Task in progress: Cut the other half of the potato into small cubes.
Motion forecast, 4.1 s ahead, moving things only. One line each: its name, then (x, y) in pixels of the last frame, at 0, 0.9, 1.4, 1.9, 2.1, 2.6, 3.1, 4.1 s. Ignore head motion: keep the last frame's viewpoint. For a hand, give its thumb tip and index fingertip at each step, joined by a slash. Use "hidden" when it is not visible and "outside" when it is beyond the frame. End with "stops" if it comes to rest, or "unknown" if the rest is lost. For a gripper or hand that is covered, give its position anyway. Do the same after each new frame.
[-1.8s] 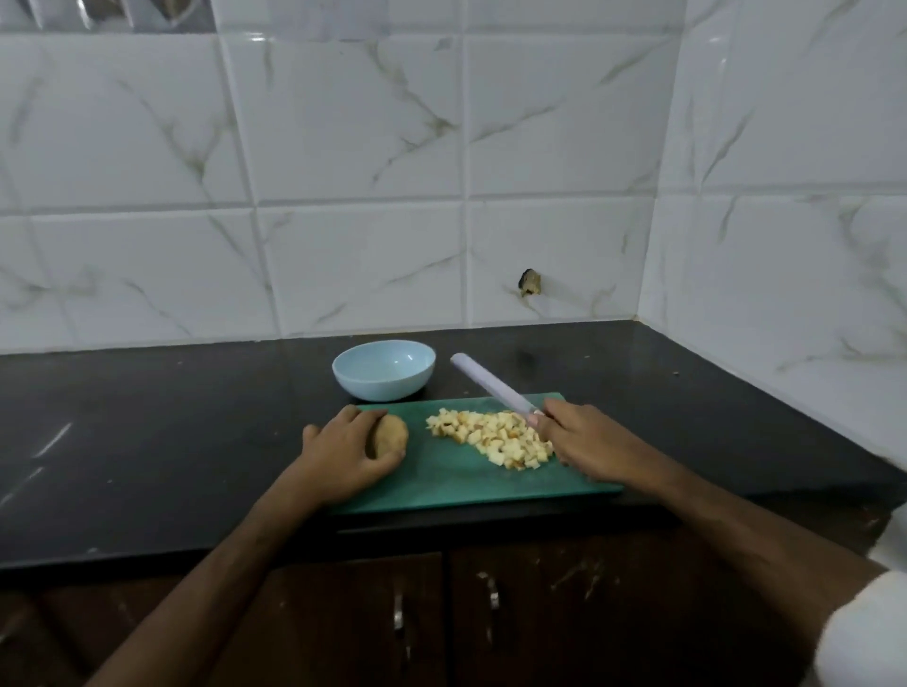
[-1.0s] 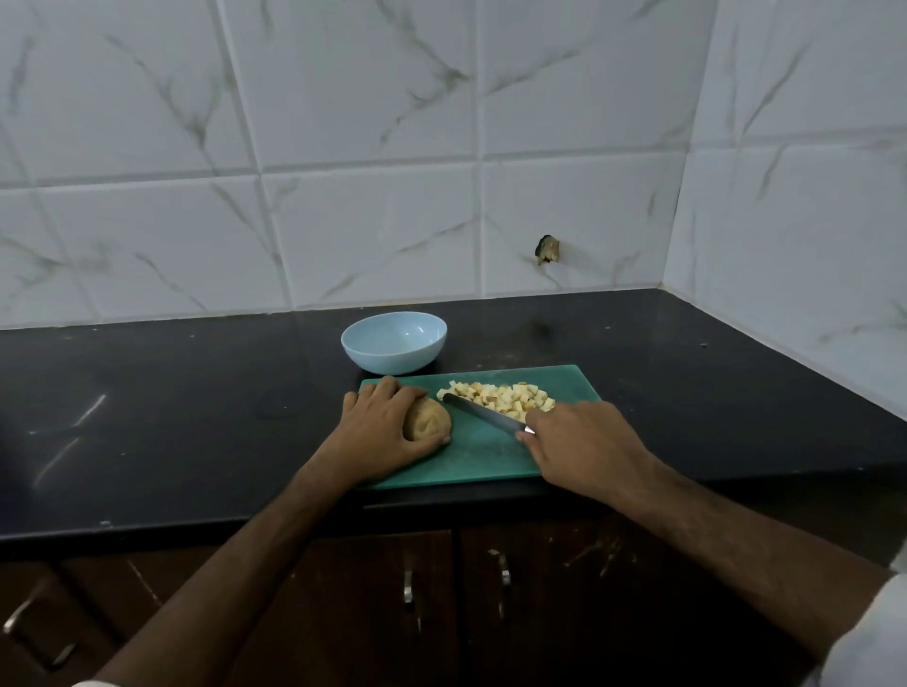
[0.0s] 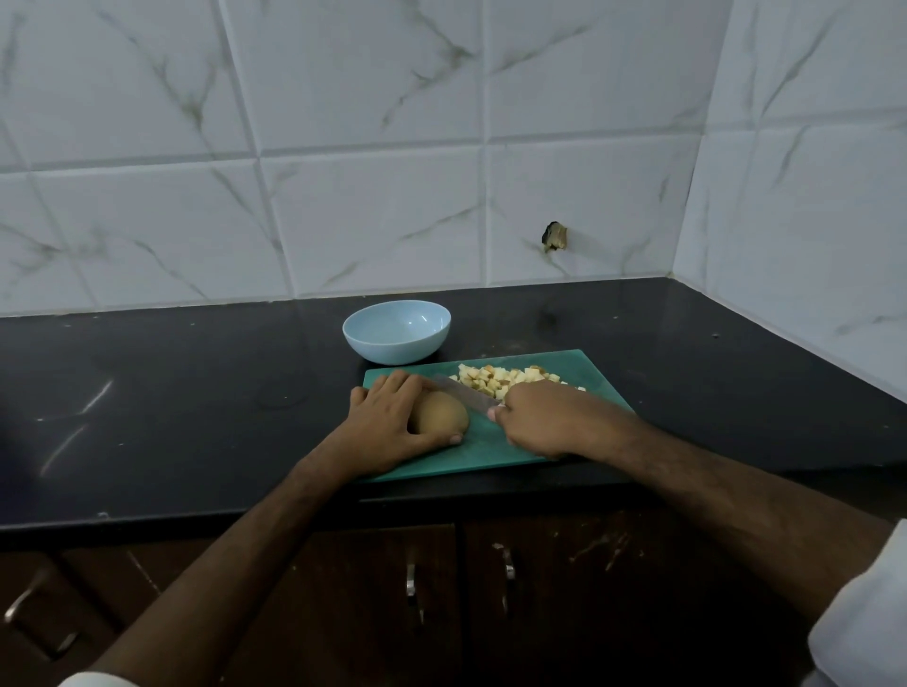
kitchen knife: (479, 402) (496, 444) (517, 398) (481, 404) (468, 401) (497, 456) (495, 403) (487, 457)
right hand: (488, 407)/(515, 428) (499, 466)/(523, 483) (522, 397)/(551, 426) (484, 407)/(517, 427) (482, 404)/(505, 423) (496, 478)/(521, 500) (496, 407)/(528, 429) (486, 477)/(512, 499)

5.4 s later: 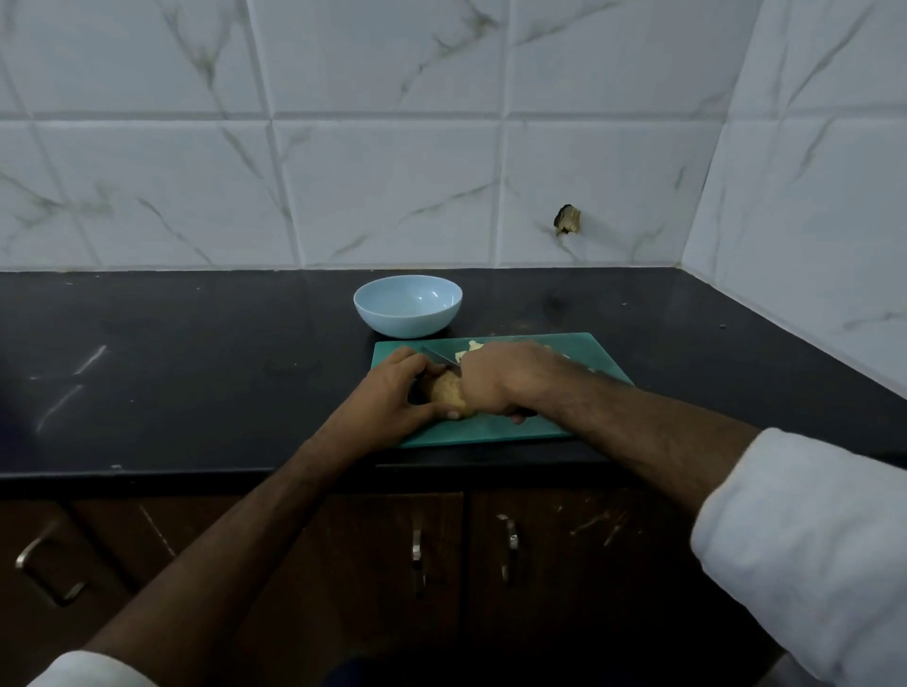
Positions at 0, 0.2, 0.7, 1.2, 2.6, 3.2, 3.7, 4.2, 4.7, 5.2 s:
kitchen knife: (452, 365) (461, 376) (500, 400) (487, 382) (483, 379) (449, 374) (496, 433) (476, 383) (455, 386) (490, 417)
potato half: (446, 392) (447, 392) (448, 394) (452, 394) (450, 393) (442, 391) (449, 391) (447, 392) (446, 393) (468, 381)
left hand: (454, 415)/(445, 370) (456, 413)/(444, 370) (458, 413)/(441, 372) (456, 409)/(442, 377) (449, 407)/(440, 377) (448, 406)/(441, 374) (450, 407)/(441, 377) (437, 403)/(431, 382) stops
right hand: (473, 386)/(490, 399) (481, 401)/(493, 407) (506, 412)/(530, 428) (489, 383)/(513, 397) (485, 382)/(512, 398) (463, 389)/(476, 397) (495, 444)/(516, 459) (481, 386)/(505, 403) (467, 400)/(479, 405) (493, 428)/(518, 444)

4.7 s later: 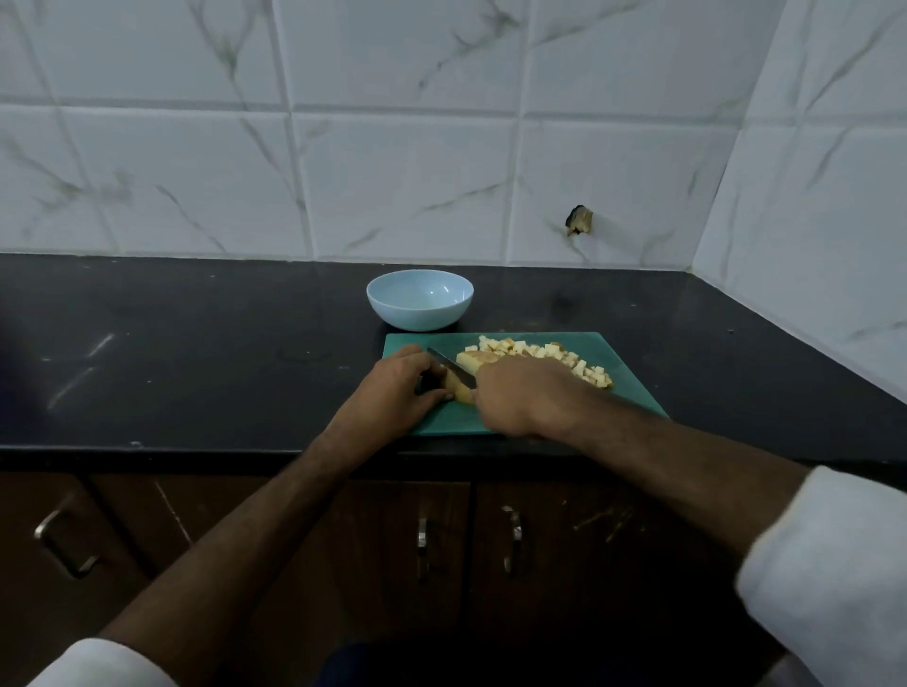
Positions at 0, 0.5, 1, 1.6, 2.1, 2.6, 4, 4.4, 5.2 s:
kitchen knife: (466, 377) (500, 408) (487, 388) (471, 403) (502, 392) (490, 399) (601, 317) (631, 303) (613, 306)
potato half: (456, 384) (478, 373) (479, 369) (483, 371) (488, 370) (488, 370) (490, 371) (494, 373) (503, 364)
left hand: (447, 395)/(443, 378) (449, 395)/(442, 379) (454, 396)/(447, 381) (450, 396)/(445, 384) (451, 392)/(453, 376) (450, 393)/(452, 383) (455, 374)/(504, 350) (471, 379)/(516, 355) (442, 386)/(448, 381)
right hand: (478, 391)/(488, 396) (503, 418)/(527, 435) (490, 397)/(514, 407) (475, 422)/(489, 431) (506, 401)/(531, 420) (490, 410)/(518, 432) (607, 324)/(606, 362) (629, 315)/(619, 347) (615, 322)/(611, 355)

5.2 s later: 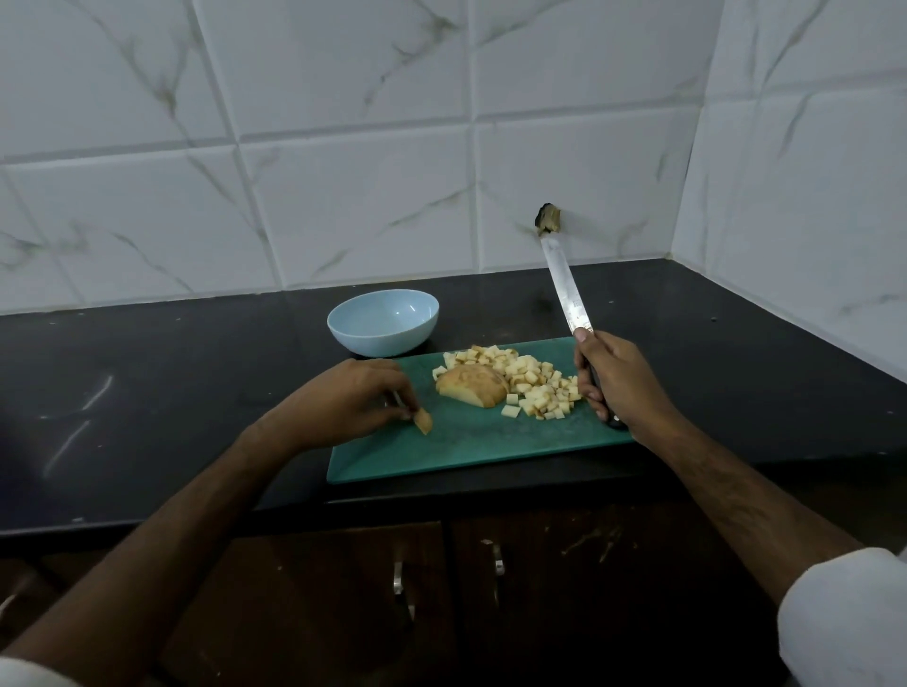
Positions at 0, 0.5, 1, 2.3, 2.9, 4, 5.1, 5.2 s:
kitchen knife: (575, 314) (572, 317) (492, 390) (485, 426) (473, 424) (461, 429) (456, 431) (479, 396)
small potato strip: (422, 421) (432, 404) (433, 415) (430, 419) (430, 418) (424, 420) (422, 421) (435, 412)
small potato strip: hidden (432, 390) (433, 400) (420, 404) stops
left hand: (405, 419)/(410, 412) (429, 405)/(434, 387) (418, 429)/(425, 412) (421, 432)/(419, 426) (418, 432)/(414, 429) (411, 433)/(395, 414) (413, 427)/(403, 410) (416, 425)/(421, 408)
right hand: (579, 331)/(579, 366) (576, 333)/(578, 369) (507, 404)/(534, 430) (489, 437)/(514, 445) (476, 434)/(504, 448) (463, 440)/(492, 449) (466, 441)/(491, 473) (497, 405)/(521, 439)

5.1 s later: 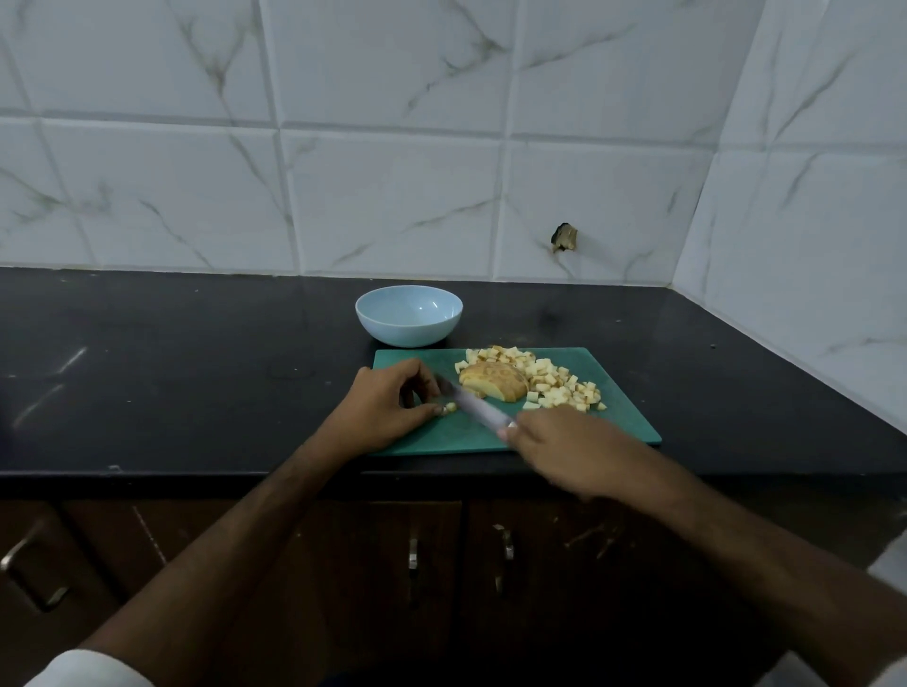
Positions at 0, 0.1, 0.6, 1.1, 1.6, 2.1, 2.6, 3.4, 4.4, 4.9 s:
kitchen knife: (490, 416) (513, 387) (590, 329) (590, 332) (590, 334) (537, 378) (523, 430) (512, 425) (502, 411) (487, 424)
small potato strip: (449, 408) (462, 401) (476, 399) (533, 411) hidden hidden hidden hidden hidden hidden
small potato strip: (453, 390) (453, 390) (460, 393) (467, 396) (473, 400) (464, 404) (467, 403) (465, 402) (461, 405) (469, 400)
left hand: (442, 411)/(434, 395) (445, 411)/(450, 395) (461, 405)/(476, 393) (511, 397)/(530, 378) (455, 406)/(452, 401) (448, 411)/(457, 399) (459, 408)/(455, 405) (457, 407)/(455, 403) (456, 411)/(448, 405) (447, 408)/(441, 408)
right hand: (499, 427)/(520, 457) (530, 397)/(549, 429) (594, 348)/(596, 383) (595, 349)/(595, 383) (592, 350)/(594, 384) (547, 393)/(564, 425) (524, 443)/(552, 470) (514, 437)/(535, 457) (504, 421)/(525, 436) (490, 429)/(510, 441)

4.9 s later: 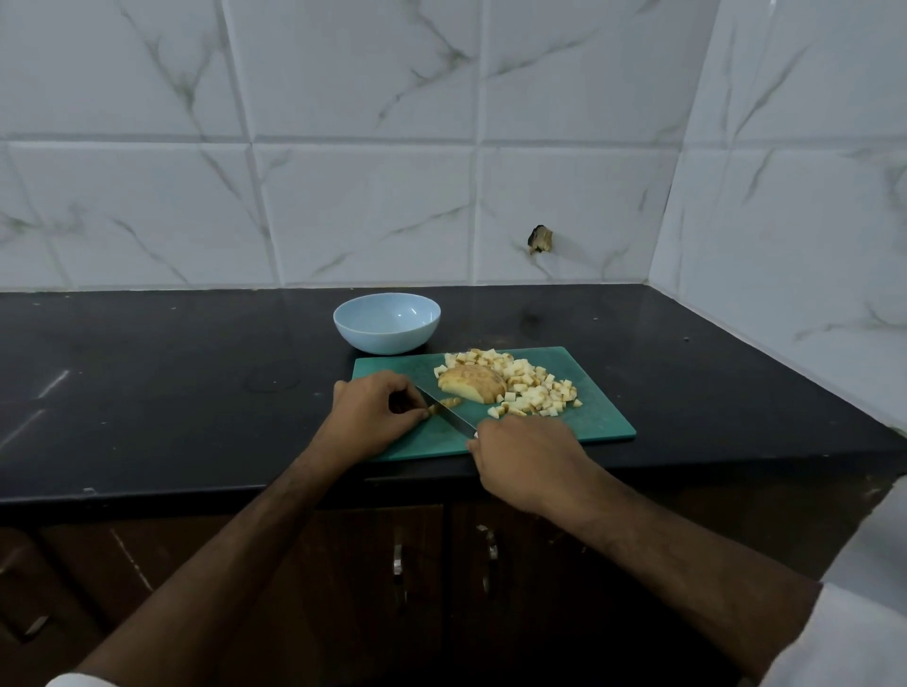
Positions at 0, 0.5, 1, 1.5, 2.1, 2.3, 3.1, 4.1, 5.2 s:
kitchen knife: (463, 426) (460, 434) (542, 339) (582, 334) (581, 335) (598, 330) (632, 330) (626, 330) (613, 332)
pile of potato cubes: (527, 382) (527, 382) (527, 382) (527, 382) (527, 382) (527, 382) (493, 362) (533, 366) (524, 366)
small potato strip: (445, 404) (445, 405) (443, 405) (483, 413) (528, 411) (533, 410) hidden hidden hidden
left hand: (426, 412)/(419, 413) (424, 410)/(415, 412) (425, 408)/(446, 395) (475, 416)/(490, 400) (521, 398)/(528, 388) (533, 423)/(534, 401) (587, 409)/(602, 391) (511, 350)/(511, 349) (453, 404)/(457, 400)
right hand: (466, 431)/(487, 441) (463, 448)/(483, 456) (550, 352)/(562, 387) (583, 349)/(585, 383) (584, 351)/(584, 385) (599, 344)/(594, 377) (630, 337)/(618, 368) (626, 338)/(615, 369) (610, 341)/(603, 375)

